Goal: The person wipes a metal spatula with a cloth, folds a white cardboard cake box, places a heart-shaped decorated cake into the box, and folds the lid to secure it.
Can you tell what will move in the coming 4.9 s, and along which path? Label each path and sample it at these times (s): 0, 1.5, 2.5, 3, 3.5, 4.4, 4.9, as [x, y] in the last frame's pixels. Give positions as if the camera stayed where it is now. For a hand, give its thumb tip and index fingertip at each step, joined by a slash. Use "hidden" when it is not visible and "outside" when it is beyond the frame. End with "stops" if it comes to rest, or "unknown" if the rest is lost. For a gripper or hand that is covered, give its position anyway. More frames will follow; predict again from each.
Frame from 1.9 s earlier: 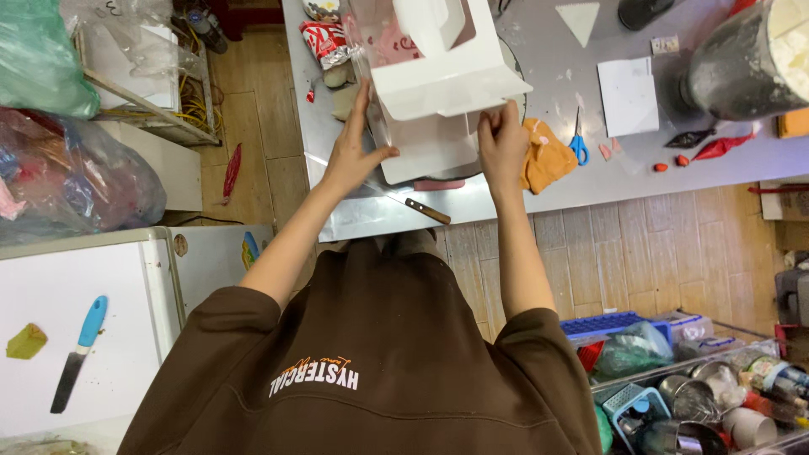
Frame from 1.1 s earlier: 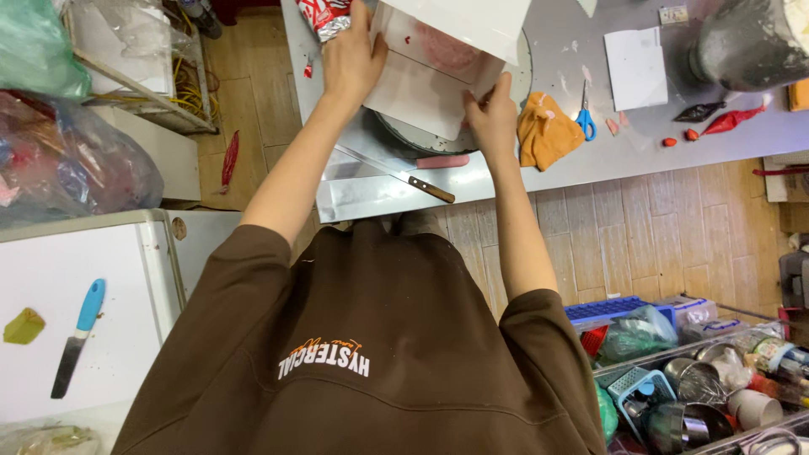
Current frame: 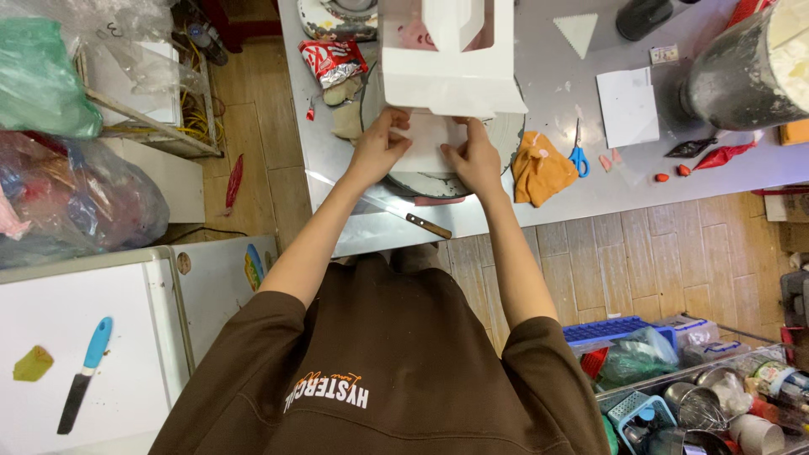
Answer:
white cardboard cake box with window: [445, 66] [461, 35] [461, 96] [454, 83] [465, 76] [455, 71] [462, 52]
left hand: [409, 142]/[404, 119] [409, 74]/[394, 22] [389, 207]/[391, 149] [396, 154]/[395, 133] [416, 132]/[386, 88] [420, 119]/[388, 72] [423, 124]/[396, 69]
right hand: [446, 149]/[459, 121] [471, 98]/[488, 82] [494, 146]/[498, 138] [492, 135]/[499, 118] [491, 140]/[495, 127] [461, 128]/[481, 80] [458, 119]/[465, 89]

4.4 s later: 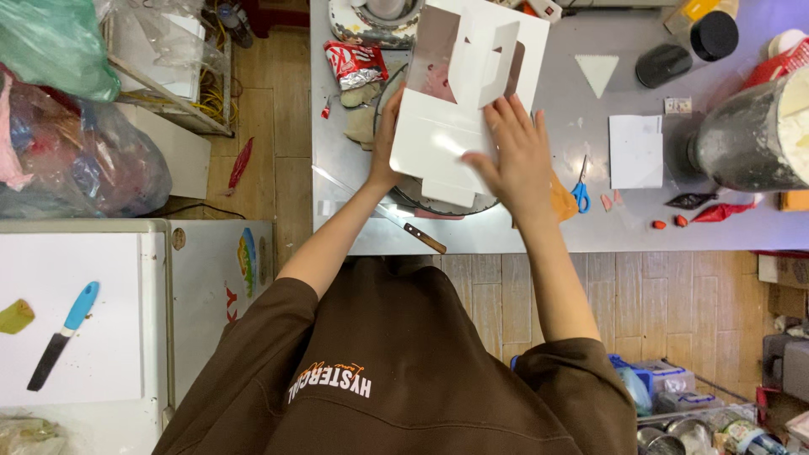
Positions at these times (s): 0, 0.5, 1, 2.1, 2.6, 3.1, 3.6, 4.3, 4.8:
white cardboard cake box with window: [468, 95] [475, 76] [470, 99] [472, 89] [468, 86] [470, 81] [451, 90] [468, 128] [466, 129]
left hand: [427, 136]/[400, 86] [429, 141]/[409, 85] [412, 172]/[405, 144] [417, 147]/[415, 135] [435, 160]/[392, 96] [437, 147]/[397, 98] [423, 180]/[396, 136] [415, 118]/[392, 87] [409, 124]/[392, 96]
right hand: [467, 153]/[492, 108] [465, 141]/[475, 114] [455, 166]/[483, 112] [460, 157]/[476, 108] [474, 147]/[477, 106] [469, 140]/[476, 110] [511, 114]/[518, 90] [529, 137]/[510, 132] [527, 142]/[521, 116]

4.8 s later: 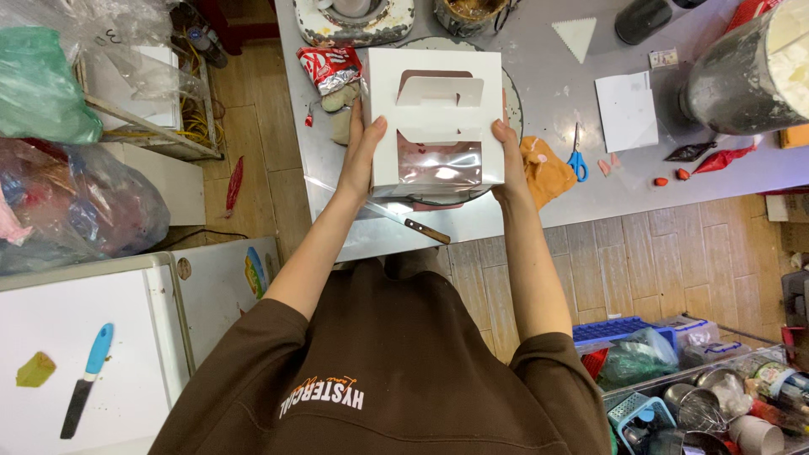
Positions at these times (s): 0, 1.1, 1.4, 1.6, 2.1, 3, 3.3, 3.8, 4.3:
white cardboard cake box with window: [435, 121] [482, 105] [481, 110] [474, 112] [460, 111] [462, 118] [516, 128] outside outside
left hand: [378, 123]/[362, 98] [416, 125]/[376, 115] [365, 183]/[353, 168] [349, 240]/[350, 223] [435, 328]/[441, 318] [355, 300]/[380, 228] [375, 250]/[389, 209] [455, 170]/[456, 147] [465, 137]/[453, 126]
right hand: [499, 128]/[493, 103] [529, 106]/[558, 35] [509, 138]/[499, 29] [484, 104]/[472, 31] [438, 117]/[455, 84] [462, 119]/[474, 97] [530, 110]/[547, 91] outside outside

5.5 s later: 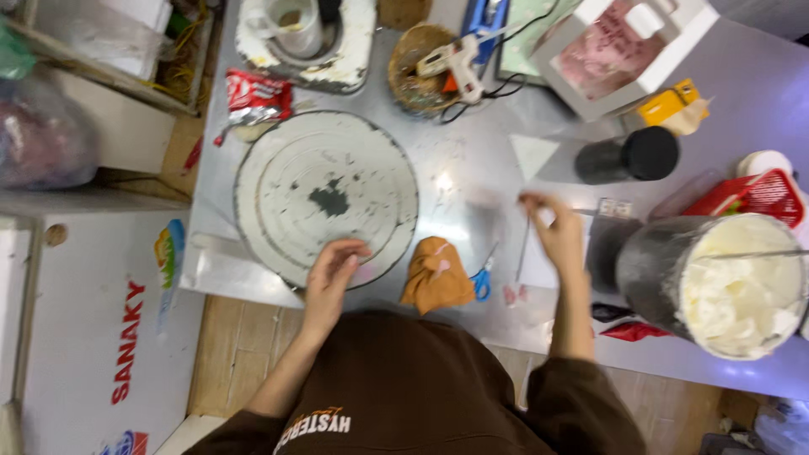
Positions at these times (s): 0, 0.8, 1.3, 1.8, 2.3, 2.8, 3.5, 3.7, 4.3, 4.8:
round chipped cake turntable: [326, 200] [327, 200] [329, 170] [349, 173] stops
orange cloth: [436, 276] [436, 276] [436, 276] [436, 276] [442, 299] [463, 381] [443, 373] [415, 338] [371, 192] [369, 195]
left hand: [356, 257]/[361, 244] [278, 312]/[265, 268] [285, 278]/[269, 227] [293, 310]/[264, 267] [402, 335]/[397, 295] [454, 388]/[479, 336] [348, 333]/[362, 309] [314, 338]/[342, 307] [272, 141]/[256, 125] [298, 211]/[285, 210]
right hand: [528, 207]/[529, 196] [364, 284]/[357, 287] [369, 247]/[357, 251] [470, 308]/[467, 306] [462, 294]/[470, 303] [498, 349]/[518, 348] [557, 350]/[567, 344] [541, 275]/[551, 271] [457, 113]/[465, 99] [453, 184]/[463, 187]

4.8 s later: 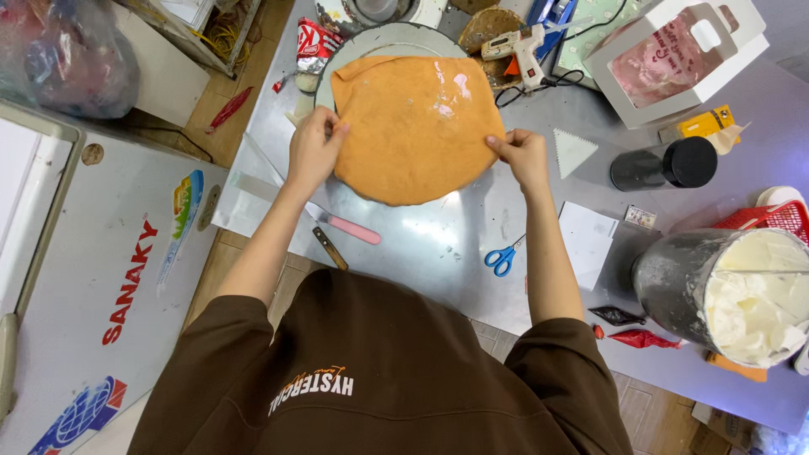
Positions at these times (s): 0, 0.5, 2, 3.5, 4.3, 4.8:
orange cloth: [415, 126] [436, 90] [408, 156] [412, 152] [400, 165] [393, 170]
blue-handled scissors: [504, 257] [504, 257] [435, 256] [403, 196] [414, 219] [392, 217]
left hand: [346, 128]/[333, 125] [336, 67]/[332, 46] [340, 184]/[340, 187] [387, 196]/[357, 172] [382, 193]/[355, 163] [367, 175]/[349, 151]
right hand: [490, 137]/[497, 143] [543, 100]/[553, 87] [448, 261]/[420, 251] [397, 221]/[414, 180] [391, 239]/[417, 211] [383, 238]/[405, 207]

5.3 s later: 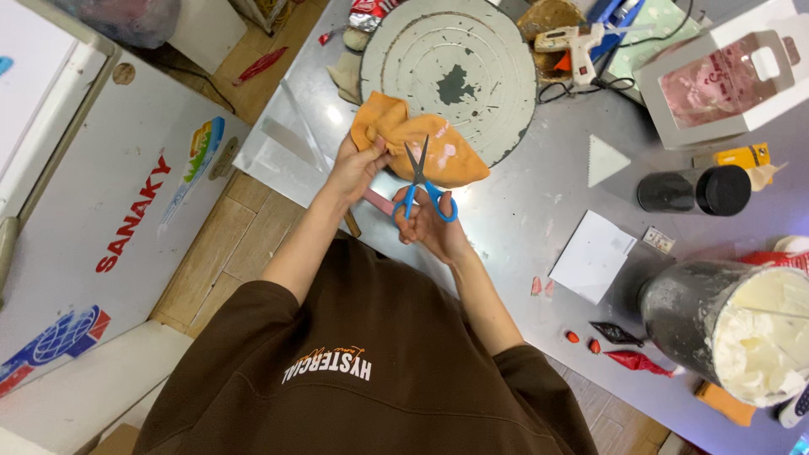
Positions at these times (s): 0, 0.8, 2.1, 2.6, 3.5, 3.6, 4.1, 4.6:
orange cloth: [420, 143] [437, 155] [405, 143] [453, 126] [429, 106] [433, 103] [396, 90] [435, 165]
blue-handled scissors: [421, 185] [433, 198] [478, 196] [554, 153] [540, 166] [552, 193] [515, 169] [478, 17]
left hand: [379, 137]/[381, 117] [407, 165]/[413, 146] [351, 89]/[382, 85] [376, 83]/[371, 80] [451, 155]/[444, 103] [465, 150]/[461, 86] [370, 85]/[398, 70] [412, 159]/[438, 143]
right hand: [456, 193]/[398, 203] [478, 202]/[421, 200] [451, 203]/[456, 186] [522, 163]/[533, 143] [533, 182]/[523, 152] [546, 214]/[526, 179] [492, 171]/[504, 157] [404, 178]/[404, 150]

